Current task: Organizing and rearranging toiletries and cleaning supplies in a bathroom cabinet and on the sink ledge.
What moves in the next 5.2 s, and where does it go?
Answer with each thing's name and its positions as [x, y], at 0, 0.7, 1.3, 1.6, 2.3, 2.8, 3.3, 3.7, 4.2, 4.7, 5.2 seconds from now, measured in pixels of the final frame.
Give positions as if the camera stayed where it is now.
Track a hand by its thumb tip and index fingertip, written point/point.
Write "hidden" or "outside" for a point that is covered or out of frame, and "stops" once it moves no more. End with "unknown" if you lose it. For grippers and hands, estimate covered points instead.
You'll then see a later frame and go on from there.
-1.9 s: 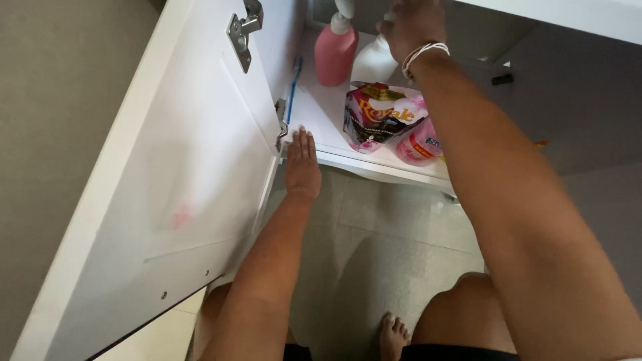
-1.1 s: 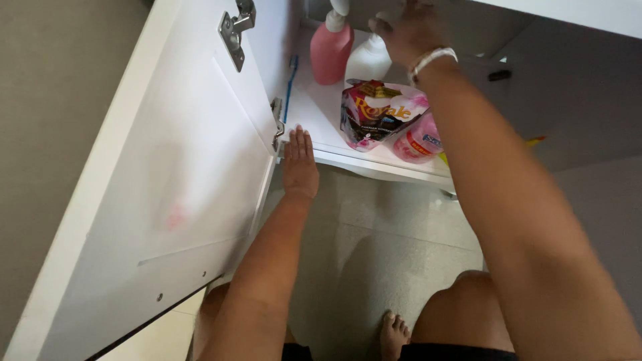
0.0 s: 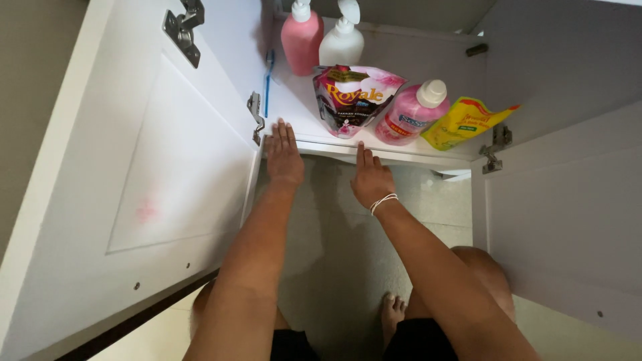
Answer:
pink and black Royale refill pouch: [352, 99] [352, 99] [349, 103] [328, 88] [295, 83] [291, 84] [299, 85] [291, 88] stops
pink bottle with white cap: [411, 114] [411, 114] [411, 114] [411, 114] [411, 114] [411, 114] [411, 114] [411, 114] [405, 117] [374, 101] [335, 93]
left hand: [291, 154]/[286, 124] [332, 97]/[281, 57] [330, 74]/[328, 80] [308, 59]/[315, 59] [272, 55]/[276, 52] [268, 54]/[268, 53] [283, 52]/[267, 15] [404, 128]/[399, 78] [417, 133]/[405, 87] [386, 112]/[373, 76] [347, 100]/[322, 58]
right hand: [353, 182]/[364, 145] [354, 180]/[359, 146] [356, 180]/[358, 148] [357, 179]/[359, 148] [358, 178]/[358, 148] [358, 179]/[356, 148] [357, 178]/[355, 147] [351, 174]/[349, 160] [346, 177]/[347, 163] [353, 178]/[351, 149] [354, 179]/[350, 149]

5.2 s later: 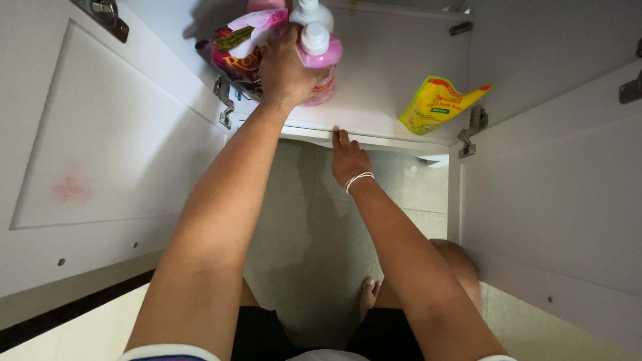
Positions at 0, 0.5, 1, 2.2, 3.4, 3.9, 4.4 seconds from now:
yellow refill pouch: [437, 104] [437, 104] [437, 104] [437, 104] [414, 98] [364, 65] [347, 69]
left hand: [328, 72]/[301, 26] [322, 74]/[290, 30] [322, 86]/[280, 43] [321, 138]/[317, 115] [318, 131]/[318, 115] [319, 133]/[320, 118] [318, 136]/[318, 133]
right hand: [341, 158]/[338, 127] [341, 158]/[339, 126] [342, 157]/[339, 126] [343, 139]/[353, 123] [435, 76]/[442, 71] [383, 39]/[384, 39] [359, 48]/[358, 45]

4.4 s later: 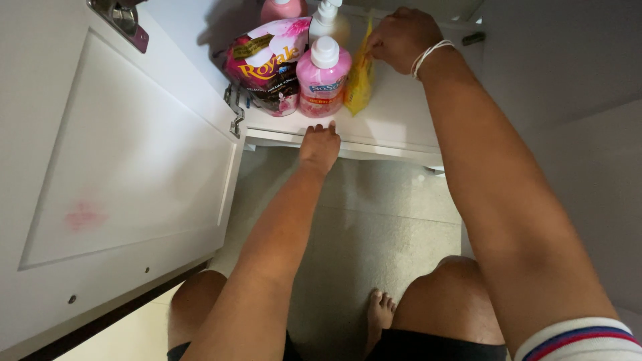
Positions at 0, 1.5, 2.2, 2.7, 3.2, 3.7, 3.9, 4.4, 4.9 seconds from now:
yellow refill pouch: [360, 76] [361, 107] stops
left hand: [330, 143]/[329, 139] [331, 215]/[333, 197] outside unknown
right hand: [373, 56]/[372, 53] [374, 207]/[377, 181] unknown

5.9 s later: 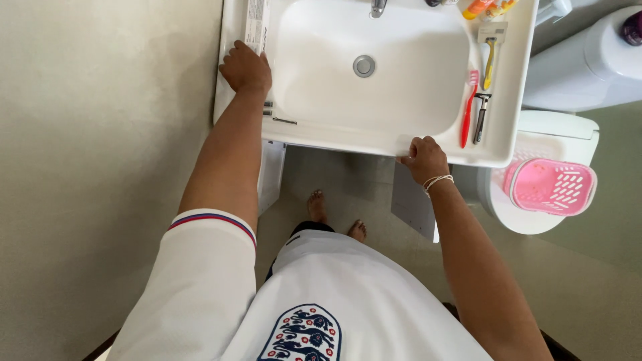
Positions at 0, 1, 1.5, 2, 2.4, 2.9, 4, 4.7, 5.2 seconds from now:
white Enzim toothpaste box: [256, 20] [274, 15] [282, 17] [358, 71] [422, 134] [460, 207] [435, 196] [418, 175] [395, 163]
left hand: [264, 57]/[240, 54] [270, 25]/[255, 35] [271, 39]/[271, 58] [313, 106]/[309, 113] [352, 153]/[347, 156] [384, 198]/[374, 190] [385, 208]/[375, 191] [370, 217]/[360, 197] [358, 233]/[352, 224]
right hand: [400, 160]/[416, 159] [403, 160]/[418, 160] [401, 160]/[417, 160] [402, 163]/[417, 165] [414, 183]/[418, 188] [472, 200]/[488, 186] [408, 204]/[402, 181] [405, 186]/[403, 166] [393, 169]/[392, 151]

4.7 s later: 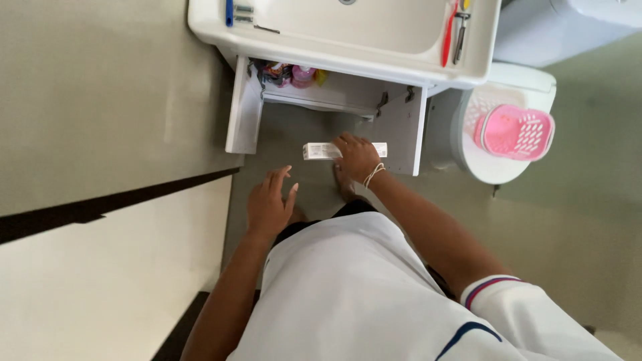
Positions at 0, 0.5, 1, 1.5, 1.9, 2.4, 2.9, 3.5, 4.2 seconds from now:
white Enzim toothpaste box: [344, 150] [332, 140] [322, 107] [320, 107] [321, 105] [327, 102] [348, 107] stops
left hand: [296, 188]/[287, 168] [284, 204]/[279, 195] [284, 197]/[278, 188] [290, 186]/[286, 178] [295, 177]/[292, 169] [299, 173]/[296, 165] [308, 186]/[305, 173] [338, 199]/[337, 181] [368, 141]/[376, 115]
right hand: [336, 163]/[335, 143] [330, 148]/[330, 130] [327, 115]/[330, 98] [328, 110]/[329, 95] [329, 109]/[330, 95] [335, 113]/[341, 93] [328, 166]/[332, 153] [362, 172]/[367, 154] [426, 125]/[436, 115]

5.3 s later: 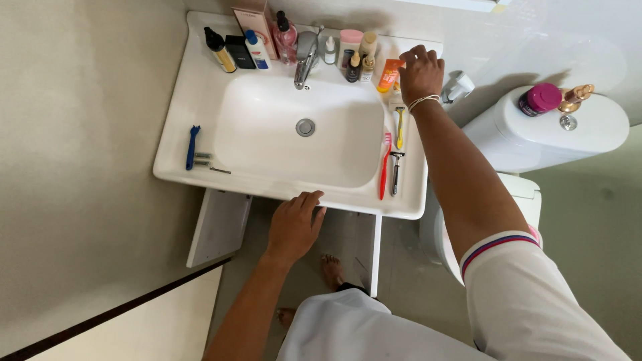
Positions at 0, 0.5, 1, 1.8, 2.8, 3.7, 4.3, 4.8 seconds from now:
orange tube with yellow cap: [389, 75] [387, 72] [377, 72] [268, 180] [292, 173] [265, 144] [267, 142] [273, 144]
left hand: [324, 210]/[320, 195] [329, 212]/[325, 197] [325, 218]/[320, 205] [305, 235]/[296, 225] [286, 243]/[279, 239] [246, 210]/[239, 206] stops
right hand: [401, 71]/[402, 60] [400, 61]/[400, 64] [392, 62]/[393, 65] [299, 154]/[299, 151] [310, 166]/[310, 164] [275, 138]/[274, 136] [273, 135]/[272, 134] [287, 152]/[291, 135]

